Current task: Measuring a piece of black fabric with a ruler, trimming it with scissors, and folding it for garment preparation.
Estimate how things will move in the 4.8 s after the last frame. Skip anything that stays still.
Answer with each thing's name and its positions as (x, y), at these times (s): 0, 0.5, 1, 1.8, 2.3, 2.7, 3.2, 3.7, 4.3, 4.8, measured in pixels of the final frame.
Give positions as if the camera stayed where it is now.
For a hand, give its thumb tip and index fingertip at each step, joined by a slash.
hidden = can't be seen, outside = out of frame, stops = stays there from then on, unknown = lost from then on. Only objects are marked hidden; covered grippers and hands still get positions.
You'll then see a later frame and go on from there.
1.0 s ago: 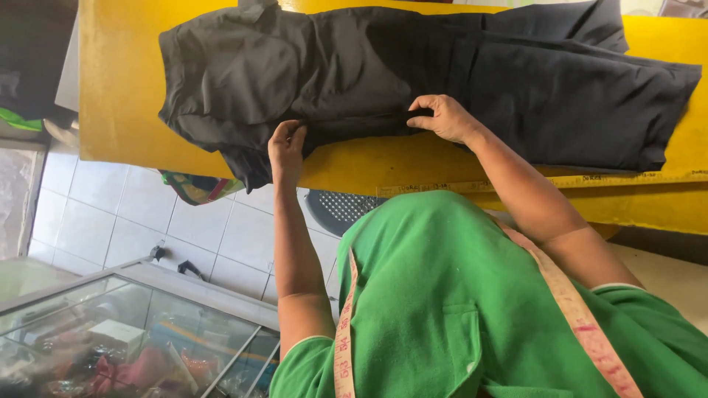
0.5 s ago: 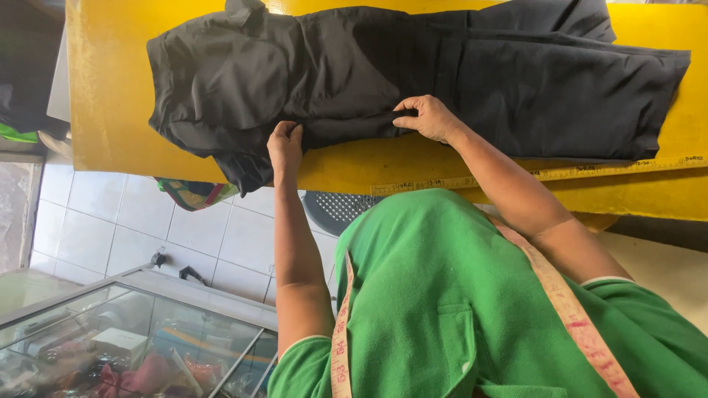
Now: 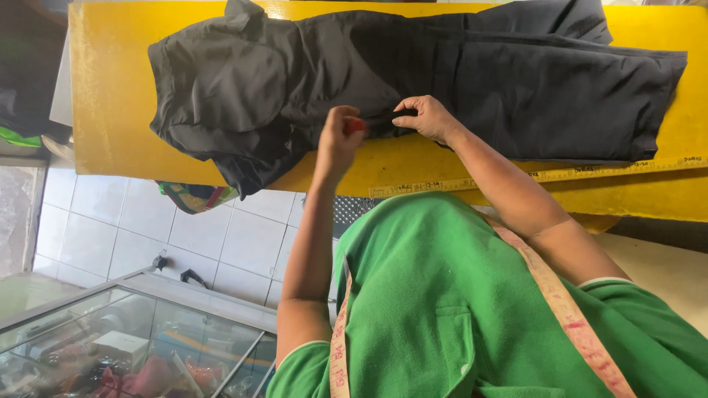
black trousers: (404, 86) (410, 83) (405, 81) (404, 72) (406, 70) (407, 73) (404, 76) (403, 100) (404, 90) (404, 91)
left hand: (360, 133)/(353, 112) (387, 121)/(383, 113) (384, 116)/(381, 111) (385, 118)/(383, 114) (380, 113)/(377, 103) (412, 145)/(404, 148) (390, 169)/(395, 159) (374, 225)/(382, 217) (393, 56)/(388, 18) (388, 103)/(395, 94)
right hand: (391, 124)/(393, 115) (390, 126)/(388, 119) (388, 130)/(387, 121) (389, 123)/(386, 117) (395, 120)/(391, 118) (396, 115)/(393, 113) (391, 135)/(390, 136) (404, 166)/(401, 164) (407, 170)/(403, 169) (411, 111)/(410, 59)

